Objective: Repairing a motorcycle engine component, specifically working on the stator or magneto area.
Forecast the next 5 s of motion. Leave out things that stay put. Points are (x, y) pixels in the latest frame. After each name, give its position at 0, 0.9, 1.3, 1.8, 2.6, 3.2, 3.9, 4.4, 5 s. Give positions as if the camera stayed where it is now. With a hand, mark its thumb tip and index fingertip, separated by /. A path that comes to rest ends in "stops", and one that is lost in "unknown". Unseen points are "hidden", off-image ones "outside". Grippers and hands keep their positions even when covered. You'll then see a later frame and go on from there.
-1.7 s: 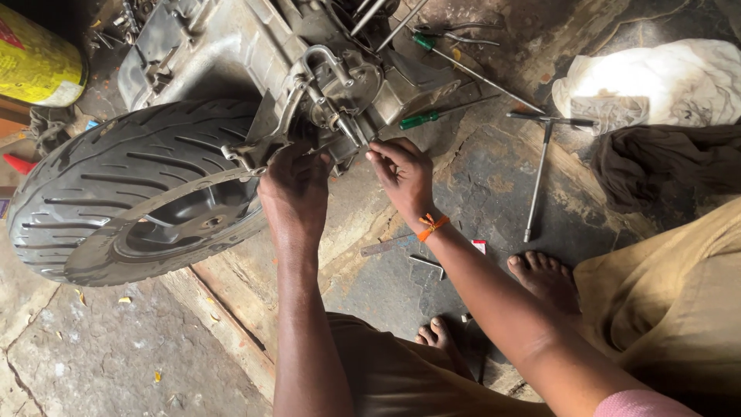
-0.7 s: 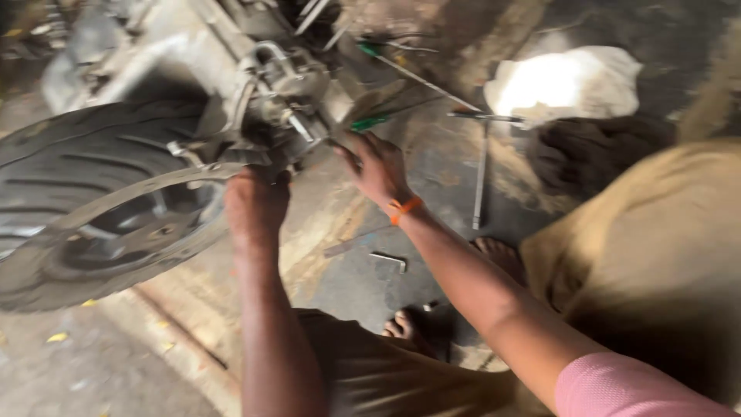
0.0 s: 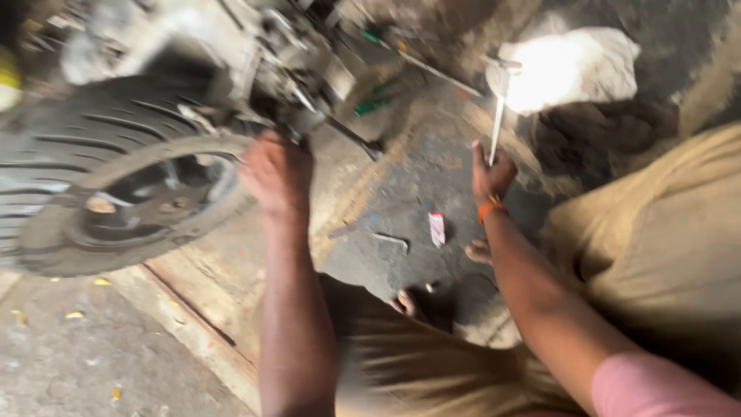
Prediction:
T-handle socket wrench: (499, 116) (373, 173) (370, 168) (356, 150) (361, 157) (357, 151) (358, 156) (347, 162) (352, 163)
left hand: (304, 133)/(281, 150) (359, 130)/(363, 129) (348, 129)/(354, 119) (375, 173)/(385, 172) (400, 189)/(409, 184) (410, 188)/(400, 189) (409, 198)/(403, 191) (385, 201)/(384, 187) (392, 199)/(390, 193)
right hand: (480, 142)/(486, 157) (401, 223)/(393, 203) (399, 215)/(400, 187) (397, 190)/(390, 195) (451, 224)/(438, 252) (472, 204)/(465, 236) (466, 181)/(455, 209) (339, 171)/(348, 165) (330, 148)/(338, 157)

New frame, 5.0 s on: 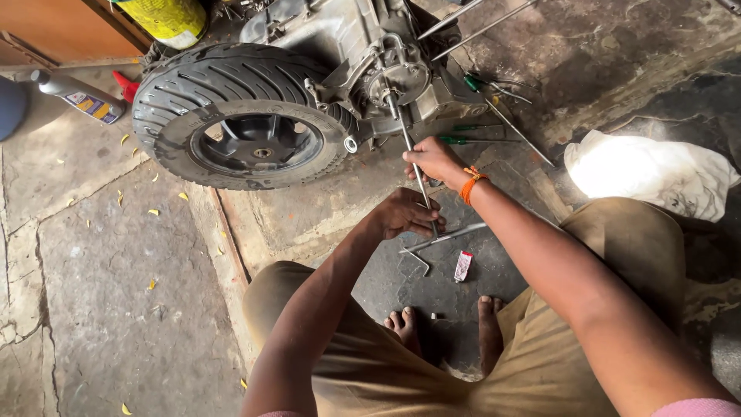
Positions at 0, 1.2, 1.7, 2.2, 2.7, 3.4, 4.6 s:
left hand: (437, 210)/(438, 208) (435, 198)/(434, 204) (414, 157)/(432, 163) (421, 153)/(421, 142) (419, 153)/(415, 137) (425, 150)/(416, 132) (423, 170)/(424, 189)
right hand: (405, 155)/(408, 165) (405, 155)/(410, 165) (420, 251)/(430, 222) (467, 229)/(438, 236) (428, 262)/(436, 221) (431, 225)/(444, 208) (420, 223)/(439, 206)

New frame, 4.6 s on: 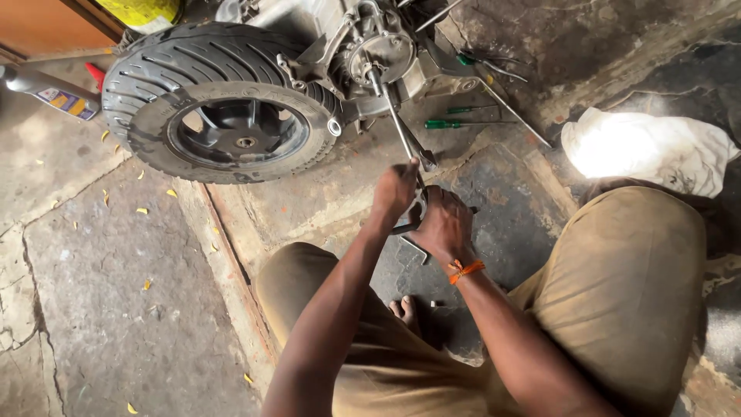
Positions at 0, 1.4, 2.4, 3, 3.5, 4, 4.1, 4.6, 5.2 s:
T-handle socket wrench: (405, 145) (404, 145) (399, 140) (446, 267) (445, 265) (464, 277) stops
small red and white tube: (407, 218) (407, 218) (407, 218) (407, 218) (407, 218) (407, 218) (407, 218) (418, 215) (394, 136)
small white tube cap: (435, 303) (435, 303) (435, 303) (435, 303) (435, 303) hidden hidden hidden (425, 151)
left hand: (412, 156)/(414, 176) (382, 161)/(401, 144) (421, 147)/(431, 128) (331, 138)/(344, 139) (332, 133)/(351, 137) (389, 144)/(374, 147) (394, 151)/(375, 143) (401, 169)/(378, 164) (413, 151)/(415, 153)
right hand: (411, 211)/(430, 194) (408, 210)/(429, 193) (413, 198)/(426, 188) (451, 230)/(450, 226) (430, 258)/(429, 251) (423, 298)/(432, 293) (428, 311)/(433, 312) (422, 221)/(430, 226) (414, 173)/(411, 163)

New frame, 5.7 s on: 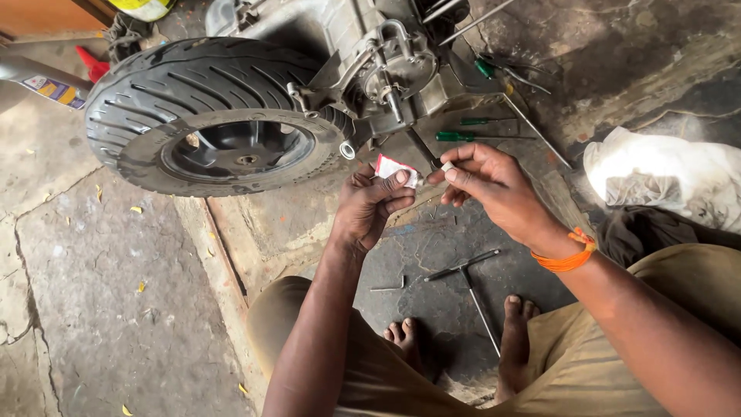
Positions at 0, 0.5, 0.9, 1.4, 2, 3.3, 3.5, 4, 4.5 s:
small red and white tube: (396, 171) (404, 174) (408, 179) (404, 182) (407, 187) (462, 226) (502, 214) (522, 190) (522, 190)
small white tube cap: (447, 168) (438, 174) (438, 178) (431, 177) (437, 182) hidden hidden (545, 194) (545, 194)
L-shaped Allen key: (390, 287) (390, 287) (390, 287) (390, 287) (390, 287) (390, 287) (390, 287) (390, 287) (404, 228)
left hand: (399, 173)/(399, 169) (415, 181)/(403, 175) (429, 192)/(425, 181) (426, 188)/(425, 179) (427, 189)/(424, 180) (420, 198)/(383, 160) (409, 189)/(372, 160) (386, 160)/(359, 149) (360, 133)/(362, 133)
right hand: (452, 173)/(443, 163) (444, 183)/(440, 170) (439, 168)/(454, 190) (435, 175)/(436, 185) (440, 177)/(438, 184) (476, 213)/(475, 211) (516, 208)/(518, 203) (398, 311)/(403, 307) (408, 219)/(408, 225)

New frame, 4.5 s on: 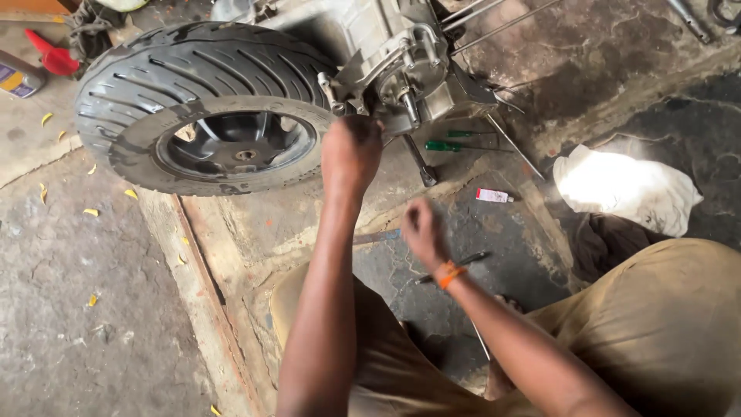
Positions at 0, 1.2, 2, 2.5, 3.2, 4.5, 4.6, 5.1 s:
L-shaped Allen key: (412, 213) (395, 111) hidden hidden hidden hidden hidden hidden
metal pliers: (505, 100) (505, 100) hidden hidden (506, 93) (427, 189) (426, 187) (422, 172)
left hand: (380, 119)/(377, 121) (387, 112)/(382, 98) (385, 108)/(384, 111) (387, 105)/(377, 103) (393, 106)/(396, 107) (404, 102)/(408, 104) stops
right hand: (404, 211)/(406, 216) (401, 127)/(391, 119) (397, 122)/(392, 128) (397, 122)/(393, 131) (500, 122)/(511, 106) (436, 223)/(415, 202) (433, 221)/(414, 201) (423, 202)/(419, 211)

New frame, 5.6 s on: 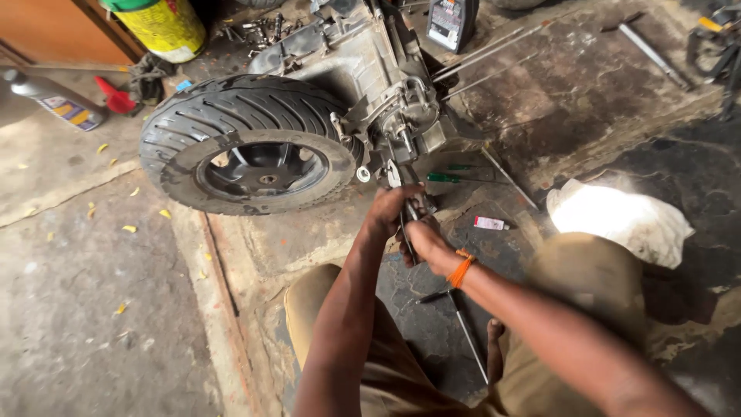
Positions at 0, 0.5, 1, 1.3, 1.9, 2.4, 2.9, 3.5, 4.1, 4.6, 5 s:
L-shaped Allen key: hidden (397, 147) (400, 140) (401, 141) (393, 152) (387, 154) (426, 112) (425, 108) (430, 114) (428, 116) (436, 113)
metal pliers: (404, 199) (406, 202) (408, 193) (408, 190) (403, 202) (406, 223) (439, 180) (441, 174) (441, 169) (437, 175) (441, 169)
left hand: (419, 186)/(418, 193) (420, 188)/(414, 193) (422, 165)/(413, 180) (423, 174)/(415, 179) (406, 178)/(410, 182) (387, 166)/(398, 172) (423, 125)/(435, 130) (424, 121)/(436, 125) (461, 149)/(461, 162) (449, 164)/(449, 174) (458, 151)/(450, 176)
right hand: (405, 230)/(400, 237) (407, 225)/(402, 239) (411, 235)/(406, 238) (408, 236)/(408, 234) (405, 254)/(398, 251) (414, 257)/(401, 254) (446, 218)/(435, 207) (448, 212)/(437, 199) (445, 206)/(443, 188) (446, 210)/(448, 205) (444, 201)/(440, 210)

